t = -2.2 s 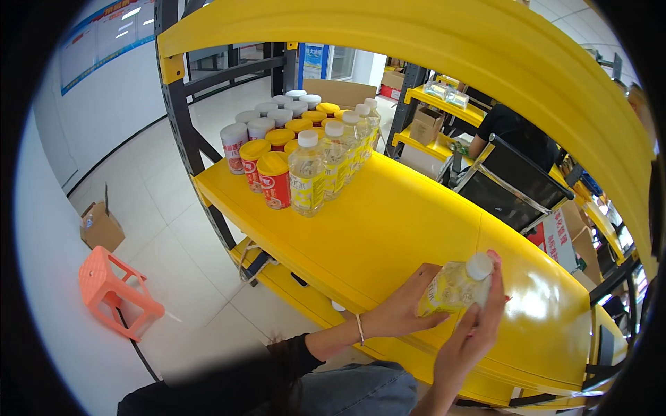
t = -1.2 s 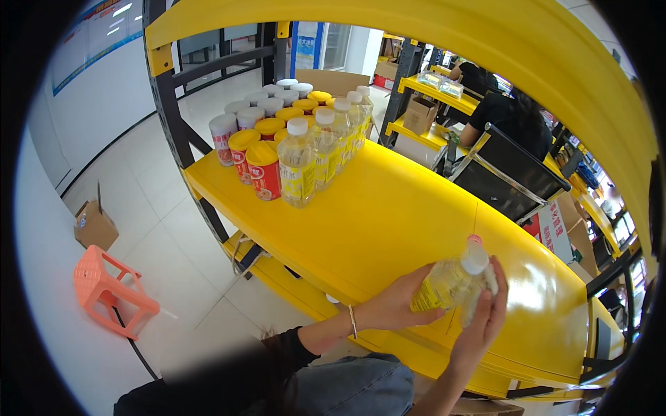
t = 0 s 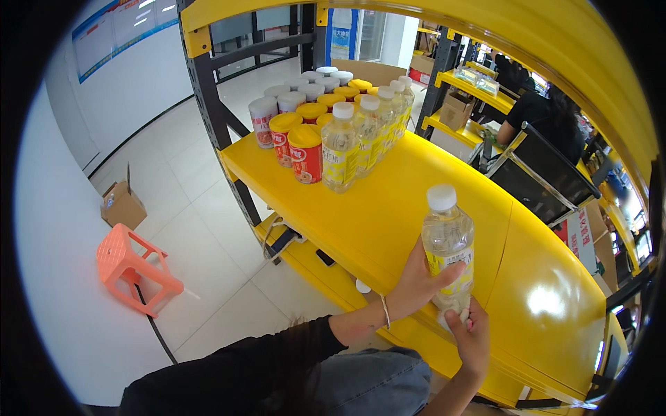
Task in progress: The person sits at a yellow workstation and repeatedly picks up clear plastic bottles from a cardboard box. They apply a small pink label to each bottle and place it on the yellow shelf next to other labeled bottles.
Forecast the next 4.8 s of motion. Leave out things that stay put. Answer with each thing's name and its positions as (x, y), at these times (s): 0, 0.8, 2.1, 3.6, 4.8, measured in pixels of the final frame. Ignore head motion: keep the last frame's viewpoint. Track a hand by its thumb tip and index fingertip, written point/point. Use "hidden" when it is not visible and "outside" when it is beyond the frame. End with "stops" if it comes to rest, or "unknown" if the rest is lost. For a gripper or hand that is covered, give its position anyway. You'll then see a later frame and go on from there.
clear bottle with yellow label: (448, 253) (442, 244) (461, 263) (319, 168) (319, 168)
white cloth with pink trim: (454, 319) (475, 316) (458, 310) (339, 208) (335, 212)
left hand: (461, 268)/(453, 233) (456, 257)/(449, 226) (421, 284)/(431, 257) (325, 193)/(307, 167) (329, 192)/(303, 165)
right hand: (448, 310)/(449, 298) (483, 309)/(475, 302) (447, 299)/(466, 281) (328, 204)/(345, 191) (326, 212)/(336, 202)

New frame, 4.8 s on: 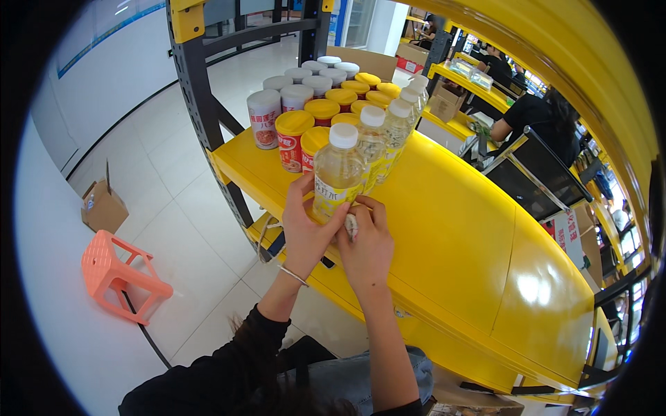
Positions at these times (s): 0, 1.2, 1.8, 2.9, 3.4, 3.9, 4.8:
clear bottle with yellow label: hidden outside outside outside outside (496, 389) (495, 284)
white cloth with pink trim: (351, 225) outside outside outside outside (526, 413) (516, 308)
left hand: (346, 205)/(315, 173) (425, 341)/(437, 332) (429, 413)/(437, 412) outside/(441, 414) outside/(460, 414) (466, 404)/(489, 363) (487, 318)/(498, 271)
right hand: (341, 225)/(352, 214) (498, 414)/(506, 410) outside outside outside (527, 404)/(528, 385) (514, 302)/(528, 294)

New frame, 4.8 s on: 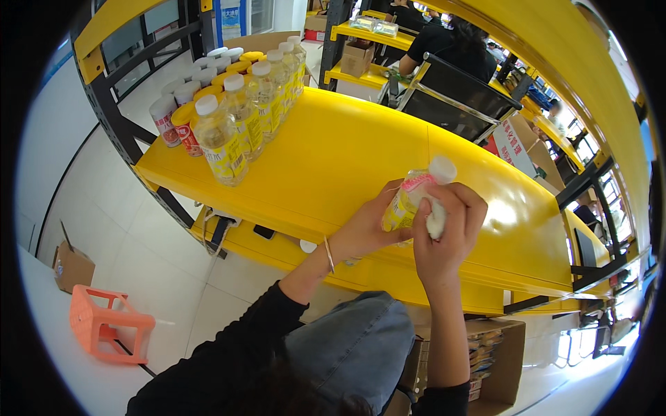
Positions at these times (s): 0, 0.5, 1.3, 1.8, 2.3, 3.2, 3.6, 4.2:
clear bottle with yellow label: (413, 198) (415, 200) (418, 203) (416, 204) (410, 198) (402, 195) (390, 188) (364, 178)
white cloth with pink trim: (430, 209) (419, 220) (466, 255) (420, 237) (468, 234) (472, 220) (406, 219) (387, 233)
left hand: (416, 234)/(412, 185) (407, 240)/(411, 183) (412, 233)/(407, 180) (405, 231)/(405, 192) (404, 233)/(393, 181) (403, 225)/(387, 181) (399, 213)/(386, 182) (376, 194)/(366, 171)
right hand: (428, 204)/(436, 190) (417, 219)/(415, 203) (456, 261)/(479, 239) (408, 255)/(431, 226) (455, 258)/(467, 220) (465, 247)/(474, 206) (409, 233)/(409, 198) (390, 237)/(386, 222)

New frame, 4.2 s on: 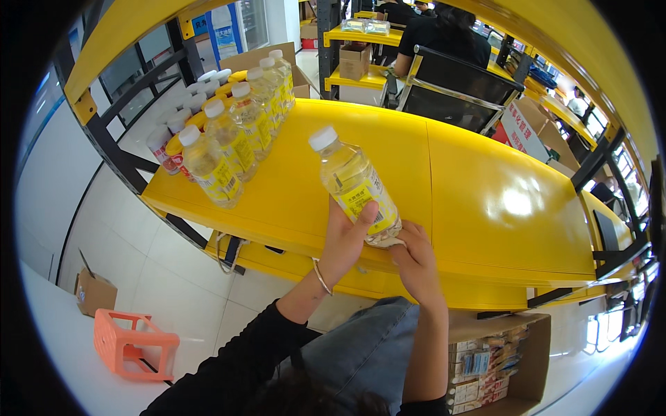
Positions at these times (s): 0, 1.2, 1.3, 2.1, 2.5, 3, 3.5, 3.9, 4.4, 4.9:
clear bottle with yellow label: (357, 187) (352, 193) (351, 191) (330, 87) (317, 90) (309, 86) (309, 82) (310, 84) (298, 85) (298, 85)
white cloth with pink trim: (389, 242) (370, 256) (367, 255) hidden hidden hidden hidden hidden hidden (538, 278)
left hand: (370, 203)/(360, 179) (375, 225)/(373, 176) (375, 221)/(373, 173) (339, 112)/(321, 106) (333, 106)/(314, 101) (331, 105)/(311, 106) (331, 108)/(310, 105) (333, 109)/(312, 107) (346, 113)/(346, 107) (354, 136)/(362, 134)
right hand: (393, 246)/(387, 230) (370, 230)/(385, 203) (368, 227)/(382, 200) (334, 121)/(344, 116) (322, 113)/(337, 104) (320, 115)/(336, 106) (317, 114)/(333, 101) (319, 115)/(334, 101) (331, 134)/(337, 124) (523, 276)/(528, 268)

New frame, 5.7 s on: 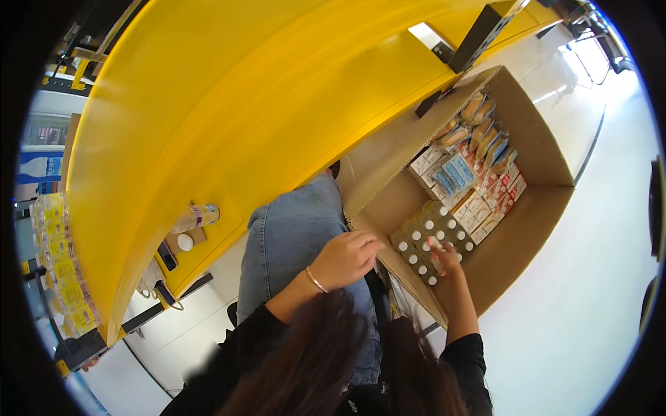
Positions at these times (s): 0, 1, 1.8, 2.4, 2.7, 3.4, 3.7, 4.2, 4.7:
clear bottle with yellow label: hidden hidden (264, 315) (88, 265) (87, 225) (89, 206) (88, 208) (80, 221) (75, 231)
white cloth with pink trim: (436, 253) hidden (279, 373) (51, 297) (46, 214) (41, 249) (42, 246) (66, 238) (135, 232)
left hand: (373, 255)/(382, 247) (422, 222)/(423, 214) (309, 315)/(243, 252) (132, 274)/(85, 211) (117, 254)/(87, 188) (98, 241)/(89, 182) (96, 241)/(87, 182) (101, 250)/(66, 198) (104, 269)/(65, 208)
right hand: (431, 246)/(436, 242) (375, 234)/(378, 219) (246, 383)/(244, 306) (50, 303)/(41, 252) (37, 224)/(41, 173) (34, 251)/(28, 218) (37, 252)/(28, 215) (84, 254)/(58, 236) (161, 237)/(129, 245)

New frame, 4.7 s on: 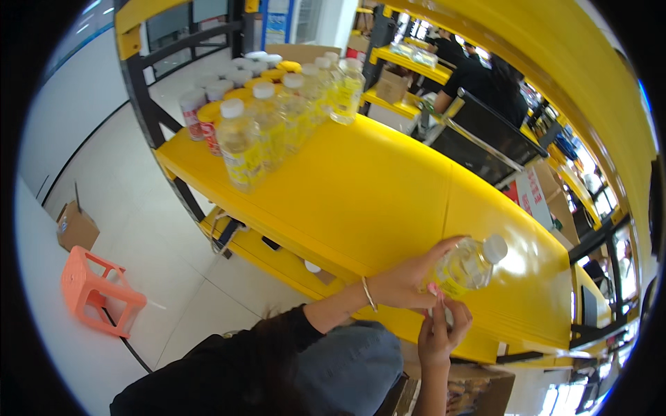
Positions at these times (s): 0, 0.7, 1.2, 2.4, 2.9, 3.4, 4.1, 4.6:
clear bottle with yellow label: (465, 267) (470, 265) (469, 269) (468, 269) (469, 266) (467, 266) (450, 255) (426, 255)
white cloth with pink trim: (436, 296) (487, 280) (433, 314) hidden (476, 297) (470, 297) (438, 314) (440, 305)
left hand: (448, 300)/(464, 240) (463, 292)/(469, 236) (463, 294)/(471, 236) (464, 296)/(457, 246) (460, 296)/(458, 245) (458, 296)/(460, 243) (454, 284)/(448, 236) (445, 277)/(424, 227)
right hand: (436, 315)/(435, 299) (489, 277)/(513, 248) (439, 303)/(464, 283) (447, 299)/(454, 285) (495, 277)/(507, 253) (484, 280)/(494, 262) (455, 285)/(451, 274) (457, 277)/(451, 262)

